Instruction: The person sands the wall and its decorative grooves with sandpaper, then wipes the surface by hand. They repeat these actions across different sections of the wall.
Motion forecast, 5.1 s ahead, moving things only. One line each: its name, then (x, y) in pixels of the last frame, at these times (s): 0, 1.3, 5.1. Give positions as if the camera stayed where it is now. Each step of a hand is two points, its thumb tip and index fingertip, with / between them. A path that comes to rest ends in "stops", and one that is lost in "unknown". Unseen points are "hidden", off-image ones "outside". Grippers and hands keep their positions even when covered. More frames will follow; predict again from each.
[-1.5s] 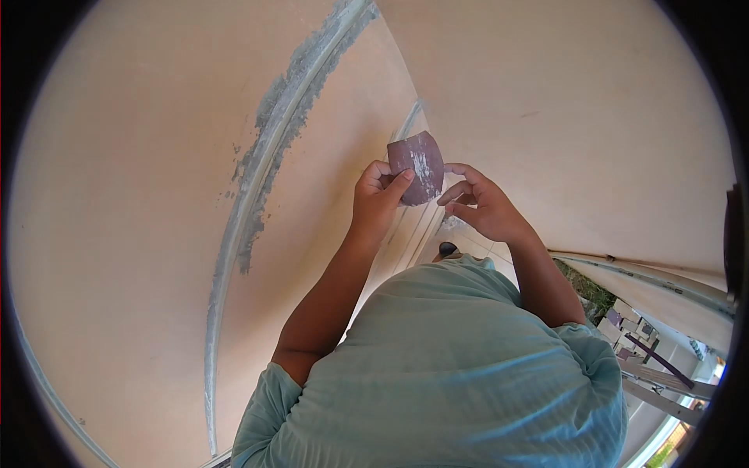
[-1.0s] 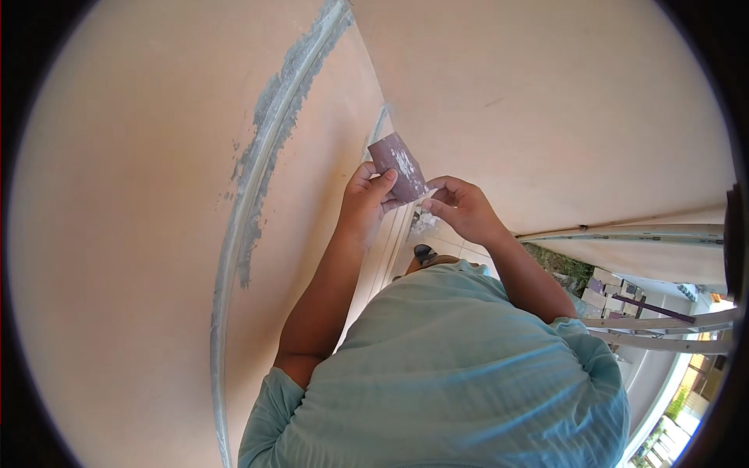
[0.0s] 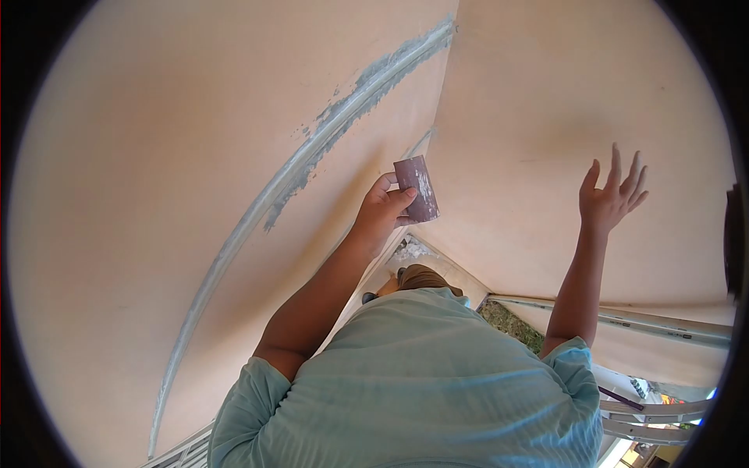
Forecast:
right hand: (599, 159)/(611, 141) (633, 159)/(651, 149) unknown

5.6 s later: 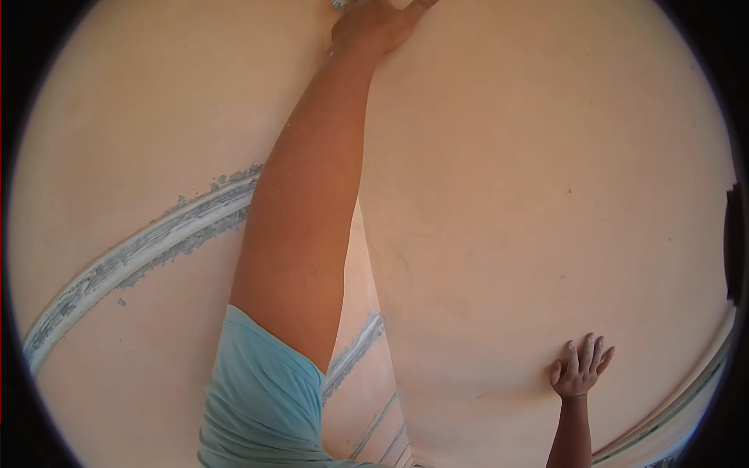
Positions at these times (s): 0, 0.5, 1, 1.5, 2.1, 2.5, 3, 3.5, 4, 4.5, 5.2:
maroon sandpaper piece with printed backing: (343, 2) outside outside outside outside outside outside outside outside outside hidden
left hand: (444, 3)/outside outside outside outside outside outside outside outside (521, 8)/outside outside outside
right hand: (562, 361)/(574, 339) (563, 362)/(572, 340) (561, 363)/(572, 341) (560, 364)/(570, 344) (560, 366)/(570, 344) (563, 362)/(570, 346) (560, 364)/(566, 344) (561, 366)/(565, 345) (567, 339)/(582, 312) (608, 101)/(615, 56) (613, 100)/(617, 57)

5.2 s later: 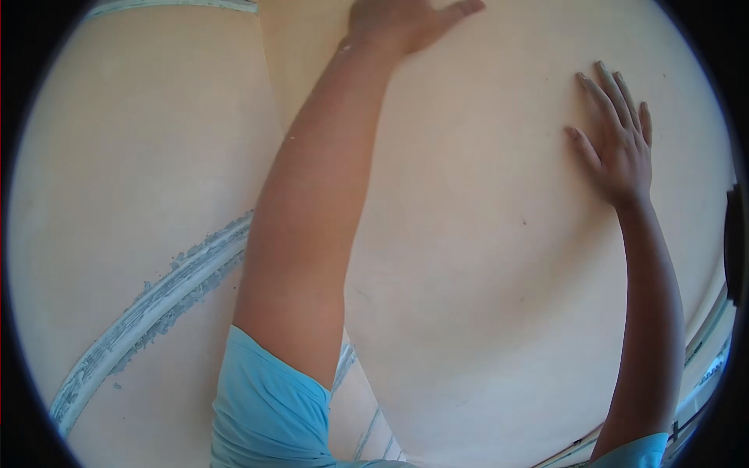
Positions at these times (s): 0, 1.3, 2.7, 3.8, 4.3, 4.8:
maroon sandpaper piece with printed backing: hidden hidden (336, 40) (358, 49) hidden hidden
left hand: (471, 7)/outside (350, 66)/(337, 48) (335, 69)/(336, 55) (375, 77)/(366, 64) (349, 66)/(303, 55) (385, 72)/(298, 59)
right hand: (577, 124)/(585, 77) (583, 116)/(593, 75) (588, 134)/(604, 97) (556, 110)/(571, 61) (559, 108)/(575, 62) (565, 106)/(575, 61)

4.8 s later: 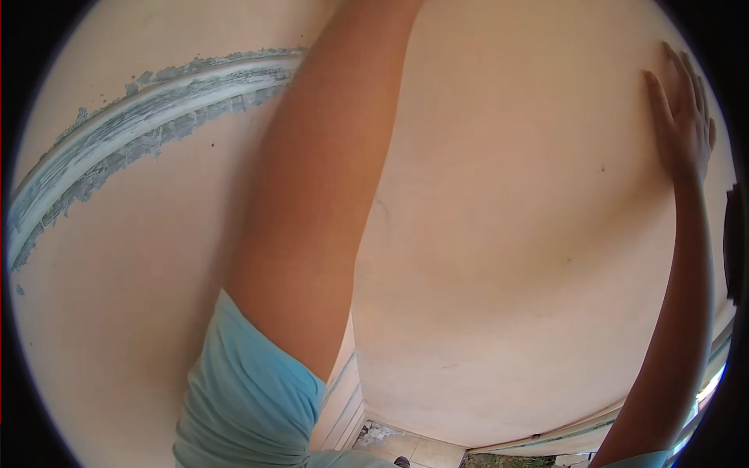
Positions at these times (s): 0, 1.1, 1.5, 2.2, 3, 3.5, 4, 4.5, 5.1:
maroon sandpaper piece with printed backing: hidden (386, 53) (365, 91) (387, 275) (373, 125) (396, 221) (405, 302) (383, 310) (378, 323)
left hand: outside (497, 130)/(394, 58) (467, 173)/(378, 105) (443, 311)/(391, 268) (465, 201)/(382, 135) (459, 278)/(399, 226) (443, 327)/(410, 298) (424, 335)/(390, 309) (425, 345)/(388, 324)

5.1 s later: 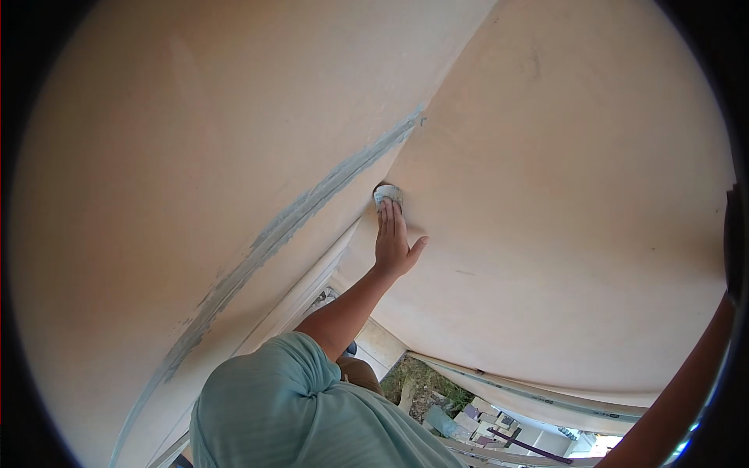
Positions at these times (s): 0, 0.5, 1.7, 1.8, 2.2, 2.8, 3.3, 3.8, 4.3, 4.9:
maroon sandpaper piece with printed backing: (389, 199) (506, 101) hidden hidden hidden hidden hidden hidden hidden hidden
left hand: (433, 243)/(400, 204) (542, 196)/(509, 109) unknown

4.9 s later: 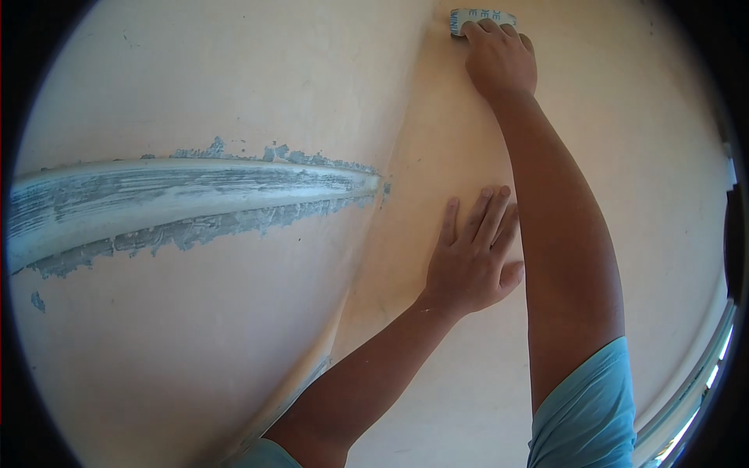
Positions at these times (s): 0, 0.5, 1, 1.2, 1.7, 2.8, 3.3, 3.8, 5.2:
maroon sandpaper piece with printed backing: (482, 25) (475, 20) (454, 33) (477, 20) (481, 44) (628, 339) (612, 387) (661, 310) (612, 289)
right hand: (476, 40)/(475, 33) (452, 37)/(463, 19) (447, 46)/(446, 20) (456, 41)/(461, 10) (464, 67)/(472, 32) (599, 340)/(630, 323) (590, 379)/(616, 378) (627, 317)/(659, 293) (557, 307)/(594, 276)

